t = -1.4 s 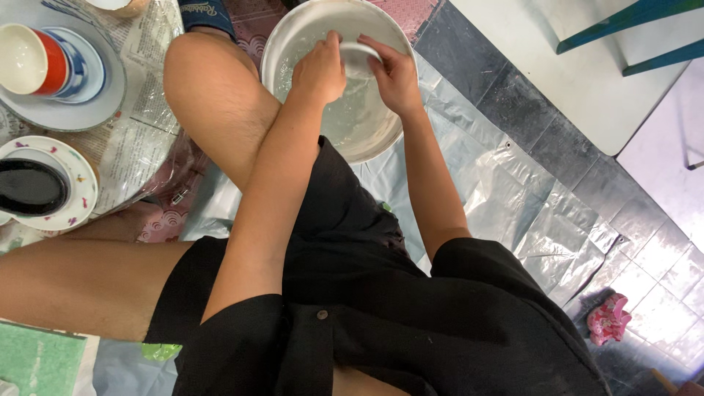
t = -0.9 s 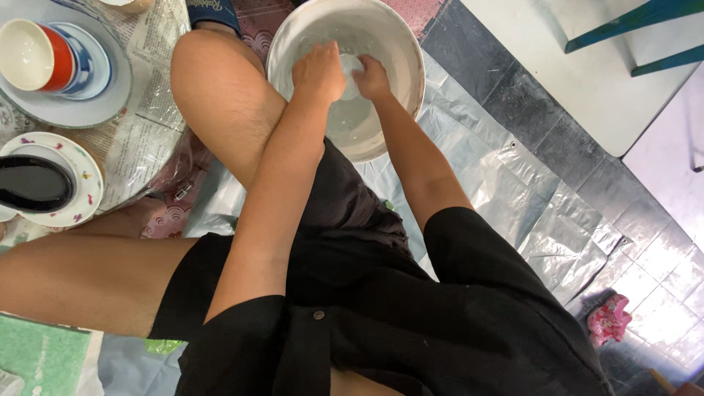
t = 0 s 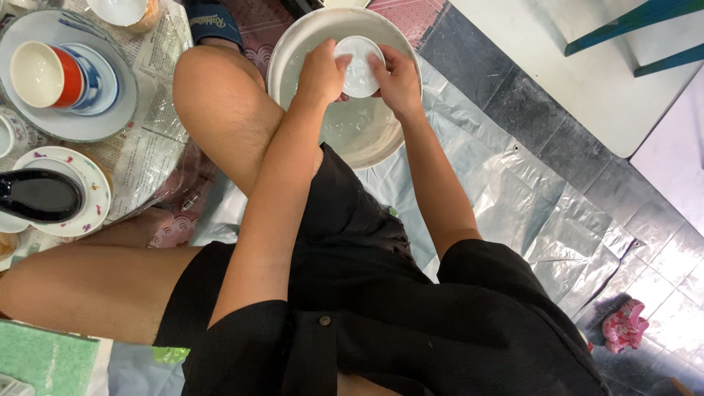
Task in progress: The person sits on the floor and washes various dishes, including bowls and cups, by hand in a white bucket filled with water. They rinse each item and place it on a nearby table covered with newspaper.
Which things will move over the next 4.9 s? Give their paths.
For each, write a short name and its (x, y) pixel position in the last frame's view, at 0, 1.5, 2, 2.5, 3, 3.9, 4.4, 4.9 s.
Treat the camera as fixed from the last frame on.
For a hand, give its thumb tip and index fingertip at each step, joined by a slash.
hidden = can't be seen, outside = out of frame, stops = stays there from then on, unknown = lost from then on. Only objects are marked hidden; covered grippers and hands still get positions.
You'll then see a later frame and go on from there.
small white dish: (359, 66) (367, 77) (363, 75) (359, 77) (359, 82) (349, 71) (342, 89) (357, 72)
left hand: (351, 52)/(339, 44) (335, 75)/(329, 51) (332, 79)/(328, 53) (330, 78)/(328, 57) (332, 80)/(327, 61) (330, 80)/(327, 64) (334, 77)/(318, 54) (353, 70)/(335, 40)
right hand: (371, 58)/(368, 48) (385, 63)/(386, 53) (375, 66)/(380, 62) (369, 71)/(374, 66) (367, 72)/(374, 68) (351, 65)/(357, 60) (343, 75)/(345, 71) (364, 68)/(365, 50)

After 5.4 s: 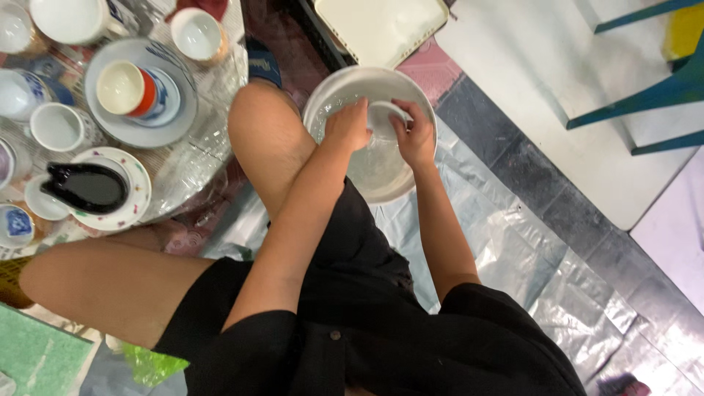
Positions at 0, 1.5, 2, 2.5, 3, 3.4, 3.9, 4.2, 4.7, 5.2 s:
small white dish: (385, 121) (379, 126) (383, 123) (377, 112) (368, 130) (384, 120) (383, 120) (389, 116) (406, 118) (401, 112)
left hand: (368, 133)/(363, 106) (373, 123)/(361, 119) (375, 116)/(366, 112) (362, 123)/(354, 114) (360, 122)/(352, 105) (382, 126)/(364, 106) (379, 119)/(373, 104) (383, 117)/(373, 103) (367, 143)/(369, 130) (361, 132)/(362, 119)
right hand: (394, 117)/(397, 106) (388, 118)/(387, 109) (395, 119)/(392, 111) (386, 110)/(388, 104) (373, 122)/(373, 119) (393, 116)/(391, 113) (401, 110)/(400, 95) (399, 111)/(401, 98) (417, 124)/(411, 111) (411, 115)/(411, 103)

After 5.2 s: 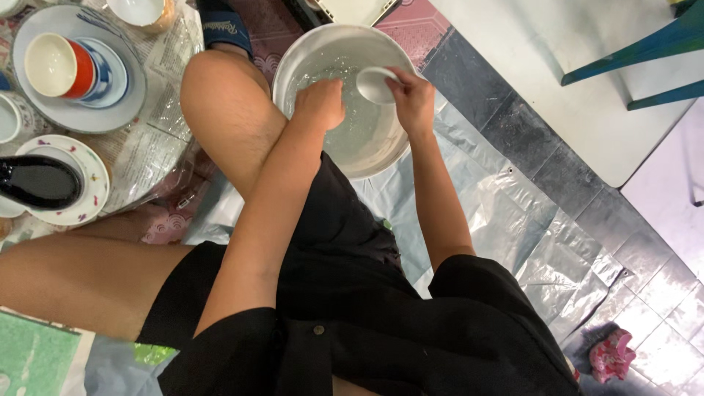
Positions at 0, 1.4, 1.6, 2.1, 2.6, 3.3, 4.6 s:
small white dish: (377, 85) (372, 97) (371, 98) (369, 94) (221, 219) outside outside
left hand: (336, 108)/(336, 94) (356, 103)/(354, 85) (359, 103)/(354, 82) (357, 101)/(356, 100) (256, 173)/(255, 183) outside outside
right hand: (388, 89)/(388, 75) (390, 89)/(392, 76) (386, 92)/(388, 80) (389, 87)/(397, 69) (323, 101)/(329, 64) (78, 380)/(17, 376) outside

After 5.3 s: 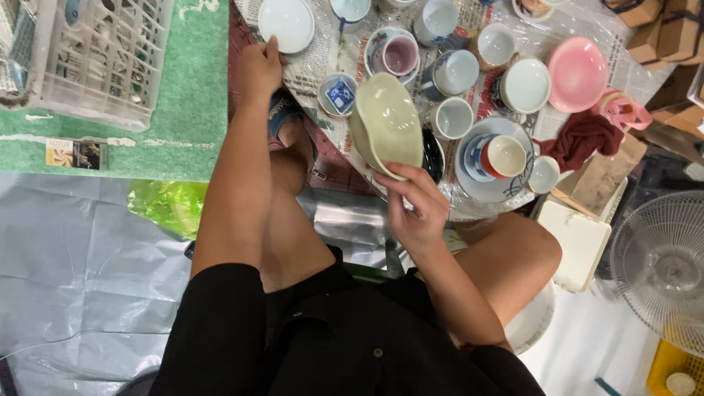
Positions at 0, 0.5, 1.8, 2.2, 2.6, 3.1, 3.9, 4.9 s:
small white dish: (286, 22) (352, 84) hidden hidden hidden hidden hidden hidden
pale green spouted bowl: (388, 126) (504, 193) (496, 278) (460, 266) (495, 280) (510, 295) (528, 296) (490, 272)
left hand: (271, 37)/(275, 62) (464, 194)/(471, 175) (590, 305)/(598, 288) (587, 298)/(596, 286) (554, 287)/(562, 283) (513, 279)/(520, 269) (517, 280)/(535, 276) (510, 279)/(516, 268)
right hand: (389, 180)/(380, 174) (485, 242)/(484, 243) (510, 289)/(518, 281) (470, 276)/(475, 270) (508, 290)/(507, 285) (533, 313)/(535, 304) (535, 311)/(552, 305) (497, 283)/(496, 277)

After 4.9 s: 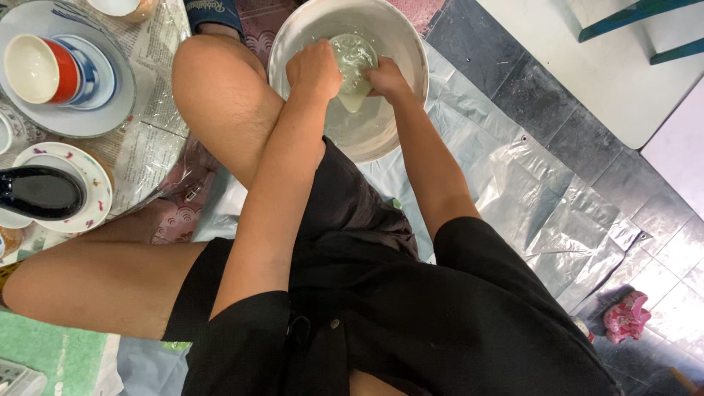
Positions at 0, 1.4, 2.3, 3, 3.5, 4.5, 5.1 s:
pale green spouted bowl: (352, 69) (366, 53) (352, 89) (360, 75) (354, 78) (359, 54) (350, 83)
left hand: (333, 75)/(323, 59) (331, 66)/(324, 50) (330, 79)/(329, 73) (347, 73)/(351, 65) (350, 76)/(353, 68) (337, 85)/(338, 72) (331, 79)/(330, 71)
right hand: (362, 69)/(360, 63) (396, 57)/(394, 21) (363, 80)/(361, 68) (368, 69)/(363, 59) (364, 67)/(359, 63) (381, 61)/(371, 32) (358, 78)/(354, 71)

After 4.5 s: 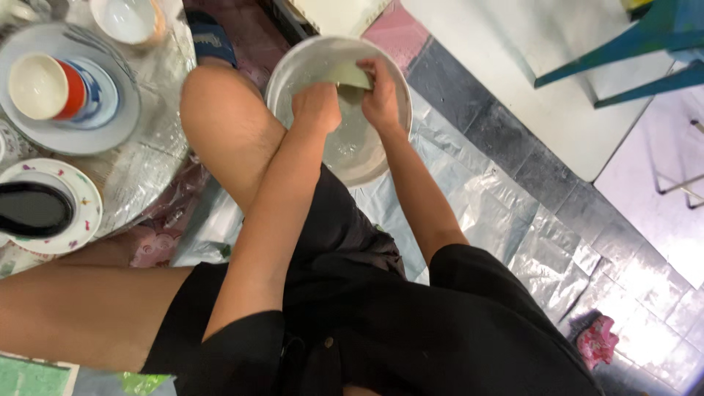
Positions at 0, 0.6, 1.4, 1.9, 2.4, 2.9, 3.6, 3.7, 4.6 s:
pale green spouted bowl: (351, 81) (340, 108) (348, 93) (357, 90) (351, 75) (344, 101) (350, 96) (349, 96) (364, 90)
left hand: (330, 108)/(331, 96) (324, 102)/(323, 96) (325, 86)/(319, 72) (331, 90)/(335, 62) (333, 90)/(333, 66) (328, 98)/(321, 78) (328, 94)/(320, 74) (327, 87)/(320, 79) (334, 102)/(328, 80)
right hand: (370, 88)/(362, 62) (348, 103)/(344, 97) (364, 81)/(367, 77) (376, 89)/(370, 60) (369, 79)/(356, 53) (356, 100)/(353, 86) (364, 94)/(365, 83) (367, 92)/(366, 87) (386, 96)/(385, 63)

